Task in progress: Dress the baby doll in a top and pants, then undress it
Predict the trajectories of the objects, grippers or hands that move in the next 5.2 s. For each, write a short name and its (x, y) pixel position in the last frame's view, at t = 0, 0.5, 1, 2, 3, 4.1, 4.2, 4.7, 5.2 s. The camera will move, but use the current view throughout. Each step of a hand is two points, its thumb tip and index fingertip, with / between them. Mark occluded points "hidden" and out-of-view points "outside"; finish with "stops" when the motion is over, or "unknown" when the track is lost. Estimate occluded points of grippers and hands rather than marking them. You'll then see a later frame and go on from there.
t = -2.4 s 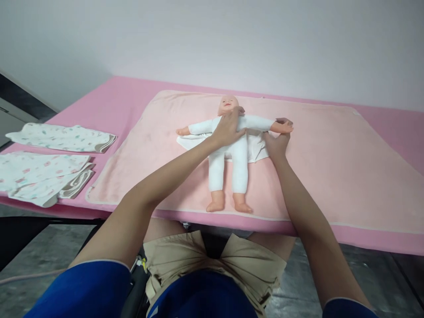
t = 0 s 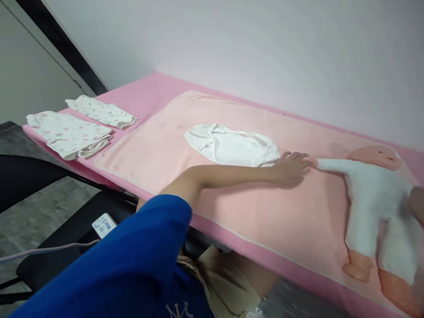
white baby top with green print: (232, 147) (234, 150) (232, 145) (224, 178) (222, 180) (227, 176) (227, 176) (228, 168) (246, 175)
left hand: (301, 173)/(311, 164) (199, 135)/(191, 128) (214, 153)/(218, 145) (197, 145)/(200, 141) (221, 153)/(226, 151) (216, 152)/(213, 148) (215, 151)/(215, 147) (206, 137)/(211, 132) (206, 103)/(219, 111)

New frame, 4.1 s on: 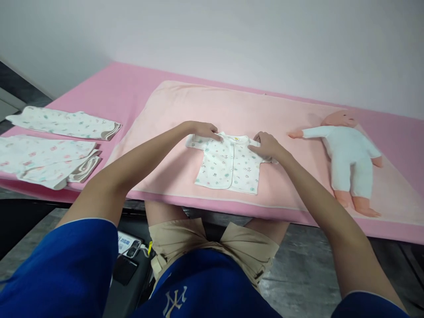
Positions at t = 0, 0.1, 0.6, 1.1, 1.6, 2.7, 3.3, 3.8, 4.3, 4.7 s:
white baby top with green print: (230, 163) (230, 163) (239, 159) (277, 175) (254, 190) (251, 164) (265, 192) (260, 215) (241, 209) (245, 188)
left hand: (221, 142)/(214, 140) (220, 142)/(216, 138) (222, 130)/(221, 125) (266, 105)/(260, 107) (248, 147)/(235, 140) (244, 119)/(225, 113) (323, 115)/(284, 134) (380, 118)/(306, 148) (337, 166)/(314, 114) (337, 179)/(330, 114)
right hand: (250, 147)/(254, 143) (249, 148)/(253, 146) (266, 141)/(271, 142) (323, 152)/(337, 159) (308, 165)/(310, 160) (312, 163)/(298, 160) (341, 159)/(304, 174) unknown

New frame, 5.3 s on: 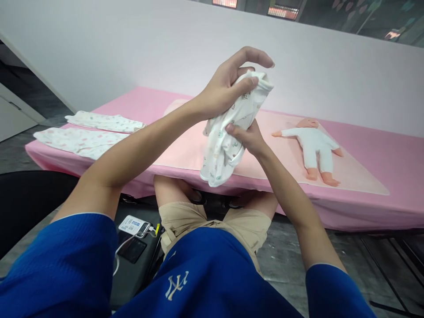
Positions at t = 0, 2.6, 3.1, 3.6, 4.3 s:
white baby top with green print: (232, 128) (115, 123) stops
white baby top with pink print: (79, 140) (79, 140) (109, 106) (160, 104) (249, 128)
left hand: (261, 74)/(269, 67) (109, 117)/(104, 114) (95, 120)/(75, 131) (145, 117)/(127, 114) (261, 114)/(253, 102)
right hand: (224, 125)/(224, 114) (130, 132)/(124, 127) (183, 150)/(179, 150) (217, 158)/(215, 162) (240, 127)/(247, 116)

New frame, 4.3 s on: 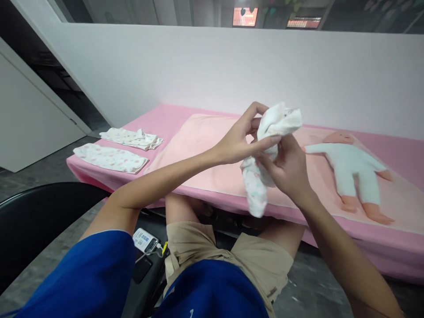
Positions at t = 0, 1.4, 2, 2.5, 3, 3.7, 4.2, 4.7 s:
white baby top with pink print: (266, 146) (239, 161) (241, 158) (241, 158) (241, 151) stops
left hand: (281, 145)/(270, 127) (202, 131)/(201, 132) (202, 133)/(202, 132) (202, 134)/(201, 132) (200, 132)/(199, 130) (228, 137)/(232, 134) (235, 147)/(238, 144) (235, 145)/(238, 142)
right hand: (254, 155)/(264, 140) (288, 150)/(291, 151) (286, 149)/(286, 149) (285, 148)/(284, 149) (288, 139)/(287, 142) (253, 144)/(253, 147) (234, 162)/(239, 164) (237, 162)/(241, 164)

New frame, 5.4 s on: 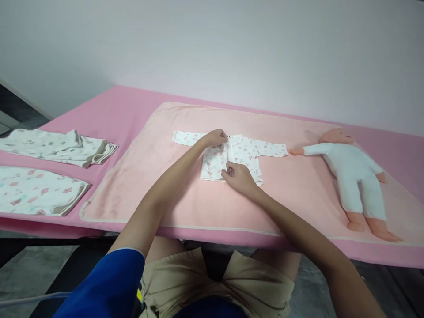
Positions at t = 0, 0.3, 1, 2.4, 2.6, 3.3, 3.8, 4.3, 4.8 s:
left hand: (226, 144)/(226, 141) (209, 136)/(211, 133) (212, 135)/(212, 132) (237, 146)/(235, 141) (238, 147)/(232, 144) (233, 143)/(230, 145) (233, 143)/(230, 146) (232, 144)/(230, 146) (253, 133)/(252, 137)
right hand: (223, 172)/(232, 175) (198, 160)/(206, 163) (192, 179)/(184, 170) (257, 183)/(256, 175) (258, 178)/(255, 175) (251, 178)/(245, 174) (237, 178)/(240, 181) (236, 179)/(237, 179) (280, 163)/(283, 167)

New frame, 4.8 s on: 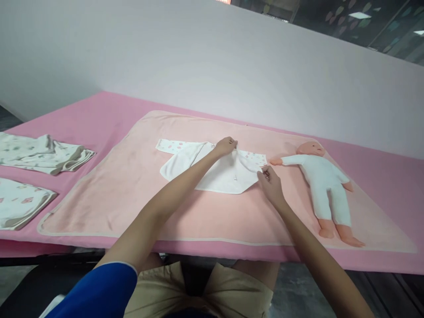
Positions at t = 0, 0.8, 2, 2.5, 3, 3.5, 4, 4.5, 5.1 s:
baby doll with white body: (323, 177) (323, 177) (323, 177) (323, 177) (302, 175) (224, 160) (221, 163) (222, 160) (224, 162)
white baby top with pink print: (213, 168) (214, 168) (215, 166) (215, 166) (215, 166) (215, 166) (200, 171) (199, 171) (202, 170)
left hand: (235, 143)/(235, 148) (233, 156)/(233, 149) (235, 158)/(233, 150) (286, 167)/(279, 160) (260, 162)/(255, 157) (191, 150)/(189, 146) (196, 159)/(193, 156) (197, 160)/(192, 158) (192, 146)/(191, 149)
right hand: (258, 173)/(261, 177) (238, 187)/(232, 174) (301, 179)/(299, 169) (333, 174)/(335, 179) (328, 165)/(331, 165) (255, 155)/(258, 152) (228, 158)/(225, 144) (199, 148)/(204, 145) (211, 147)/(217, 147)

